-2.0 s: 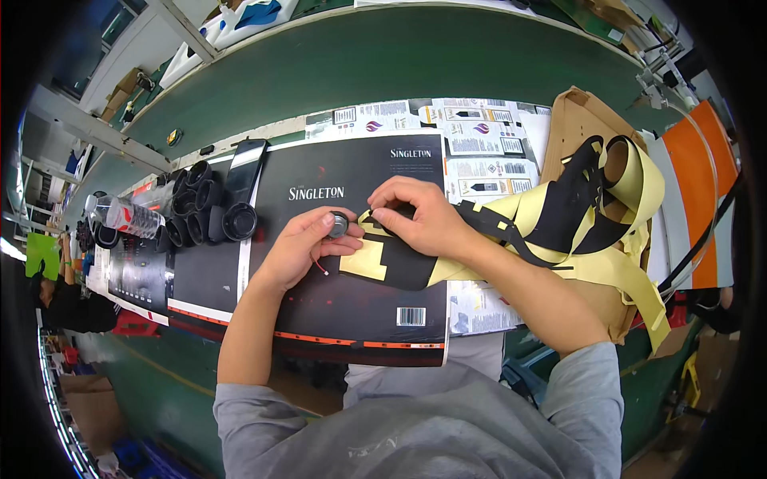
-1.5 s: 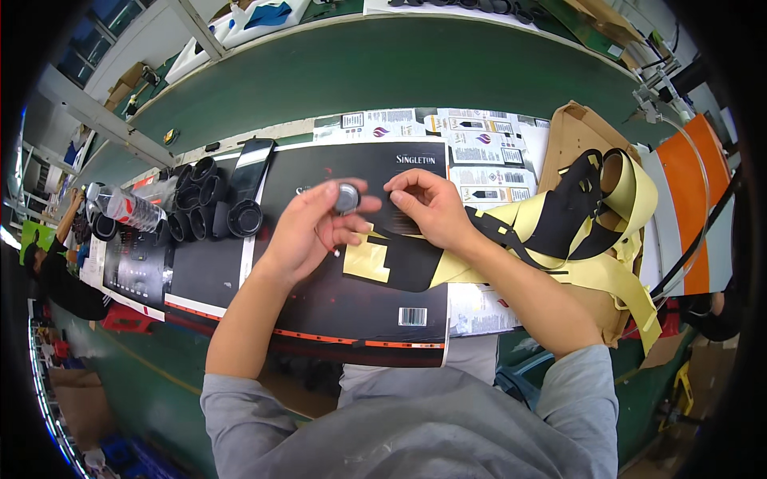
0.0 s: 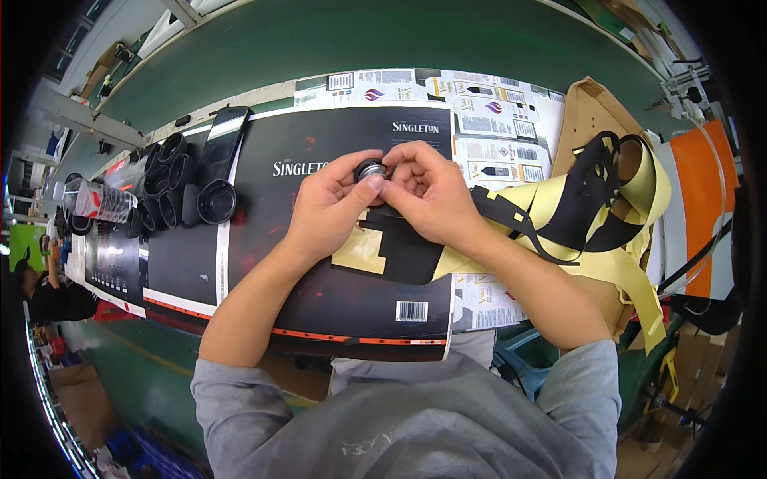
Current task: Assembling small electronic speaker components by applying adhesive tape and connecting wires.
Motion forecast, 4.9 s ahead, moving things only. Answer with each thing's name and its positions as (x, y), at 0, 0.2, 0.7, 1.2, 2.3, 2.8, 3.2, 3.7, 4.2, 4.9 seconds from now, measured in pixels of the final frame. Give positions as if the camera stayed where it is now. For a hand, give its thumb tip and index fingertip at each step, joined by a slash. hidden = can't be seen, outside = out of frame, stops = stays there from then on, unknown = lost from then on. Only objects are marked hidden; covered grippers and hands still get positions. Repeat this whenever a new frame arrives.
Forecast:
small round speaker with red wire: (372, 174) (340, 148) (342, 144) (368, 178) (383, 167) (394, 166) (397, 165) (365, 163) (374, 159) (378, 162)
black round plastic housing: (217, 201) (217, 201) (217, 201) (217, 201) (302, 181) (344, 167) (321, 158) (369, 156) (378, 165) (380, 167)
left hand: (370, 170)/(379, 154) (334, 143)/(349, 130) (336, 136)/(350, 124) (375, 184)/(360, 150) (319, 153)/(335, 153) (348, 155)/(364, 153) (328, 147)/(343, 139) (331, 142)/(367, 124) (343, 152)/(376, 133) (347, 151)/(377, 133)
right hand: (380, 187)/(387, 166) (383, 217)/(377, 203) (377, 229)/(364, 213) (364, 213)/(367, 171) (380, 187)/(394, 160) (396, 177)/(406, 161) (396, 174)/(404, 158) (371, 187)/(382, 158) (376, 178)/(386, 154) (380, 179)/(387, 156)

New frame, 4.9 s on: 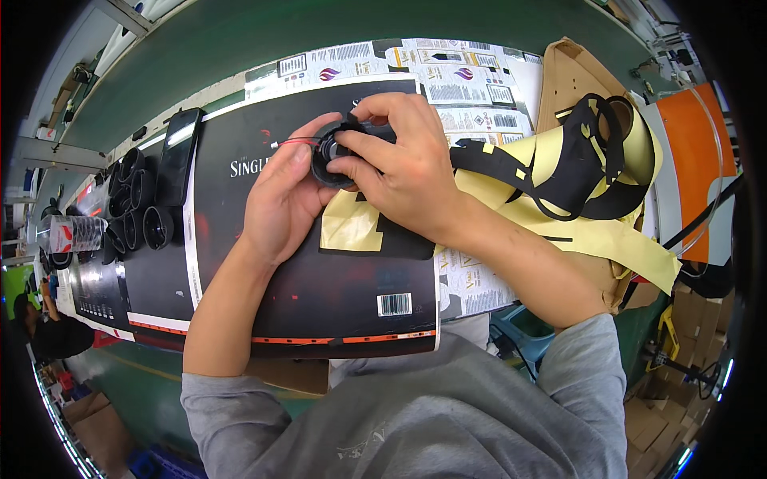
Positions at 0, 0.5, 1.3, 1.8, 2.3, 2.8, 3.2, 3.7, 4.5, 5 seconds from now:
small round speaker with red wire: (338, 148) (341, 134) (358, 135) (366, 136) (374, 138) (382, 139) (383, 149) hidden hidden hidden
black round plastic housing: (339, 154) (349, 140) (357, 143) (375, 162) (376, 155) (386, 143) (384, 149) (363, 156) (348, 133) (295, 145)
left hand: (301, 141)/(335, 116) (316, 139)/(308, 113) (344, 161)/(341, 133) (357, 173)/(358, 160) (363, 161)/(369, 147) (347, 175)/(349, 164) (350, 181)/(351, 166) (356, 181)/(362, 163) (351, 165)/(357, 141) (315, 173)/(326, 110)
right hand: (342, 167)/(346, 140) (336, 148)/(343, 120) (366, 109)/(336, 136) (365, 118)/(343, 140) (369, 113)/(344, 133) (404, 98)/(353, 122) (401, 107)/(351, 123) (365, 146)/(347, 139) (375, 128)/(363, 113) (313, 189)/(324, 120)

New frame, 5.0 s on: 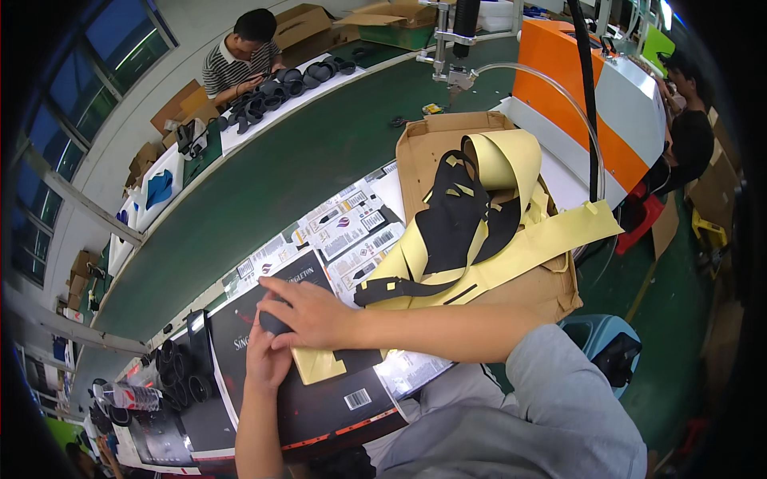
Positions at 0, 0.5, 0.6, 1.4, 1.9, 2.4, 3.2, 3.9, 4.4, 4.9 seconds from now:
black round plastic housing: (274, 317) (245, 218) (263, 200) (151, 320) stops
small round speaker with red wire: (397, 121) (397, 121) (397, 121) (361, 117) (255, 288) (252, 306) (253, 301) (248, 315) (253, 327) (256, 331)
left hand: (275, 335)/(272, 294) (236, 222)/(241, 221) (250, 209)/(244, 205) (348, 143)/(346, 131) (260, 302)/(259, 291) (278, 302)/(278, 291) (276, 302)/(276, 291) (280, 302)/(281, 286) (255, 296)/(265, 301) (190, 381)/(187, 365)
right hand: (278, 345)/(265, 305) (283, 296)/(284, 280) (283, 298)/(285, 283) (288, 306)/(281, 291) (290, 306)/(300, 299) (293, 305)/(298, 296) (289, 308)/(294, 307) (292, 310)/(286, 294) (294, 310)/(293, 294) (294, 306)/(294, 294)

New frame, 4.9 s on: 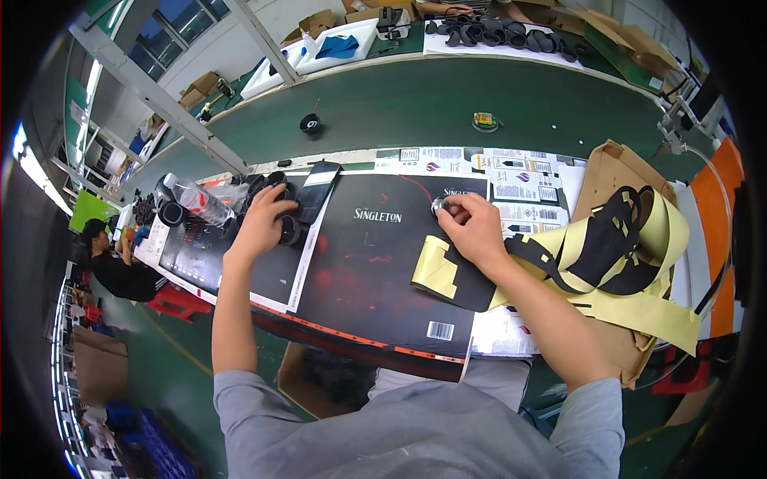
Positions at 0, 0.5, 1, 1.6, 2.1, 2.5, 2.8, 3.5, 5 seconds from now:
small round speaker with red wire: (440, 207) (451, 192) (435, 196) (436, 203) (437, 205) (437, 202) (439, 198) (443, 196) hidden
black round plastic housing: (286, 230) (384, 180) (422, 202) (429, 212) (433, 214) (436, 212) (437, 207) (440, 199) (412, 197)
left hand: (281, 217)/(289, 201) (387, 185)/(397, 167) (399, 185)/(431, 175) (411, 193)/(440, 186) (417, 189)/(441, 186) (416, 188)/(436, 182) (417, 183)/(424, 170) (431, 213)/(440, 198) (417, 199)/(416, 180)
right hand: (441, 214)/(446, 204) (448, 204)/(454, 193) (437, 222)/(445, 206) (432, 223)/(440, 209) (433, 221)/(438, 207) (441, 209)/(445, 194) (437, 201)/(441, 190) (440, 208)/(446, 191) (438, 200)/(440, 185)

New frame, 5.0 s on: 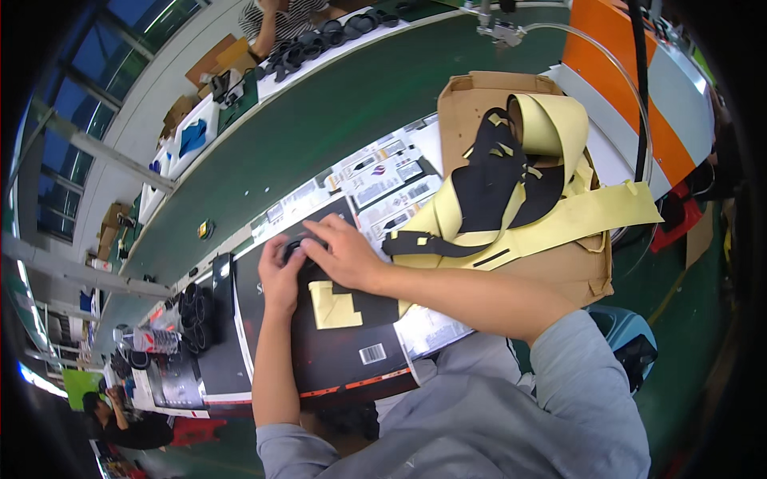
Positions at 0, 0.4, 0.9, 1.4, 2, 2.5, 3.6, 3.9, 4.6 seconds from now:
black round plastic housing: (294, 250) (285, 154) (165, 311) stops
long yellow backing paper strip: (557, 225) (557, 225) (557, 225) (557, 225) (449, 273) (422, 296) (426, 292) (420, 305) (407, 311)
left hand: (300, 249)/(291, 232) (273, 161)/(266, 156) (279, 196)/(283, 200) (313, 307)/(309, 303) (314, 292)/(319, 296) (300, 294)/(308, 292) (338, 314)/(336, 317) (327, 333)/(335, 339) (321, 338)/(324, 343)
right hand: (308, 245)/(307, 228) (311, 237)/(314, 244) (318, 226)/(325, 244) (300, 294)/(327, 296) (324, 304)/(346, 291) (307, 287)/(310, 280) (348, 314)/(338, 299) (341, 292)/(337, 282) (336, 304)/(336, 280)

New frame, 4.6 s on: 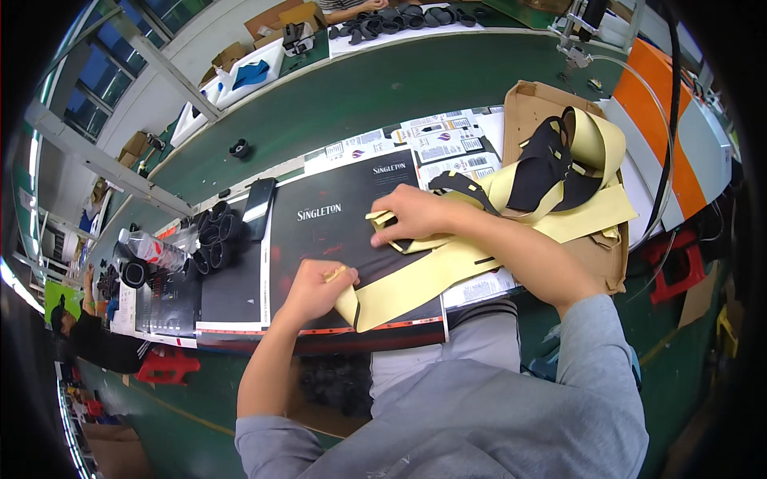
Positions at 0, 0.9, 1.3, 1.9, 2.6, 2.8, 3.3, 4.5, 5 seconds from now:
black foam tape roll with yellow backing: (549, 165) (549, 162) (549, 162) (549, 162) (549, 162) (549, 162) (549, 162) (570, 164) (571, 148)
long yellow backing paper strip: (437, 273) (451, 315) (490, 314) (565, 281) (605, 299) (603, 296) (624, 227) (604, 168) (616, 90)
left hand: (356, 275)/(354, 283) (346, 382)/(361, 366) (352, 238)/(349, 181) (557, 253)/(571, 241) (564, 349)/(595, 310) (593, 300)/(611, 289) (602, 244)/(596, 217) (587, 167)/(583, 135) (600, 166)/(596, 130)
right hand: (378, 245)/(381, 224) (354, 210)/(355, 169) (495, 280)/(485, 260) (565, 302)/(572, 257) (632, 265)/(621, 266) (652, 268)/(613, 243) (629, 235)/(631, 240) (598, 129)/(604, 135) (609, 108)/(613, 109)

